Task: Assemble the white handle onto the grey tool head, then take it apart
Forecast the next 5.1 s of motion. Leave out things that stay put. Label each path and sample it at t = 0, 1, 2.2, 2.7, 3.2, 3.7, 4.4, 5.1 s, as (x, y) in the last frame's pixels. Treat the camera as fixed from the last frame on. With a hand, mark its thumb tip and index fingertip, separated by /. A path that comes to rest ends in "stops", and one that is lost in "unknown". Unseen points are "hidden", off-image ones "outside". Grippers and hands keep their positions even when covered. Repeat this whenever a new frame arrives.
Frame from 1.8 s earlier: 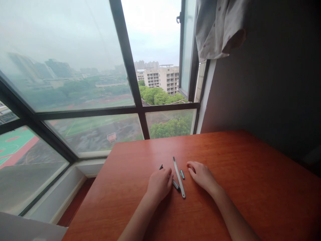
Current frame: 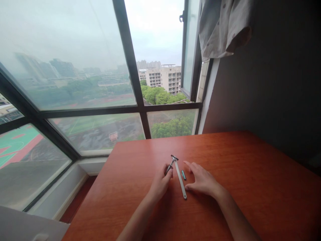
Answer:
silver and black razor handle: (170, 167) (173, 175) (175, 175) (175, 175) (175, 176) (176, 176) (174, 172) (174, 172)
teal razor cartridge: (175, 157) (180, 165) (183, 169) (183, 169) (183, 169) (183, 169) (202, 166) (210, 165)
left hand: (172, 170)/(173, 172) (175, 165)/(176, 181) (177, 168)/(175, 184) (178, 169)/(175, 184) (178, 169)/(174, 185) (177, 168)/(176, 184) (174, 166)/(174, 181) (175, 166)/(175, 181)
right hand: (188, 189)/(184, 162) (182, 174)/(179, 163) (185, 178)/(179, 165) (185, 179)/(180, 166) (185, 178)/(180, 165) (186, 178)/(181, 165) (203, 170)/(200, 166) (211, 165)/(208, 164)

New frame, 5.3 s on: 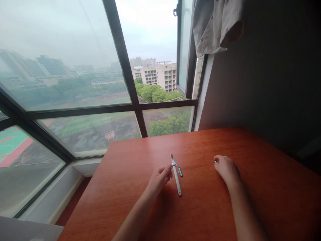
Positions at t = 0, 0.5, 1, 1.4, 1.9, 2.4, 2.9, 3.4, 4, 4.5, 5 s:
silver and black razor handle: (170, 170) (170, 170) (171, 169) (168, 165) (168, 165) (167, 164) (164, 167) (163, 166) (163, 165) (164, 161) (164, 160)
teal razor cartridge: (215, 161) (218, 161) (219, 163) (221, 166) stops
white toothbrush: (177, 177) (177, 177) (177, 177) (177, 177) (175, 175) (179, 167) (182, 161) (180, 162) (180, 163) (183, 160) (184, 159)
left hand: (171, 164)/(171, 178) (170, 164)/(171, 178) (172, 164)/(172, 178) (171, 165)/(172, 171) (171, 165)/(173, 171) (169, 162)/(171, 168) (164, 161)/(170, 166) (164, 160)/(167, 170) (164, 161)/(166, 170) (166, 162)/(169, 161) (166, 162)/(168, 159)
right hand: (218, 162)/(214, 160) (221, 163)/(217, 160) (213, 158)/(211, 157) (178, 169)/(179, 172) (174, 176)/(175, 174) (178, 170)/(175, 160) (184, 159)/(177, 163) (181, 162)/(175, 164) (182, 163)/(178, 167) (185, 160)/(181, 163) (186, 159)/(183, 162)

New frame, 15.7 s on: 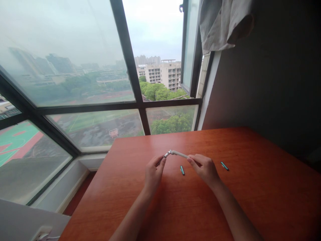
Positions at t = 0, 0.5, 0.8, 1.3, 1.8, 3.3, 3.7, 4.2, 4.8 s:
right hand: (189, 159)/(187, 160) (189, 158)/(187, 160) (189, 160)/(186, 163) (188, 159)/(186, 164) (184, 161)/(180, 162) (184, 160)/(179, 161) (184, 159)/(179, 161) (184, 161)/(179, 161) (188, 160)/(186, 162)

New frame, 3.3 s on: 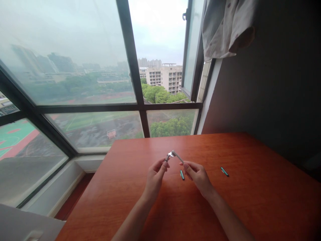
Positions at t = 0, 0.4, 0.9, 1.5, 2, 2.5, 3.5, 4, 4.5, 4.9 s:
right hand: (184, 164)/(180, 165) (185, 164)/(179, 165) (185, 165)/(179, 166) (189, 165)/(186, 166) (189, 164)/(186, 165) (189, 164)/(186, 166) (189, 164)/(186, 166) (188, 165)/(186, 167) (189, 165)/(186, 166) (189, 163)/(187, 164)

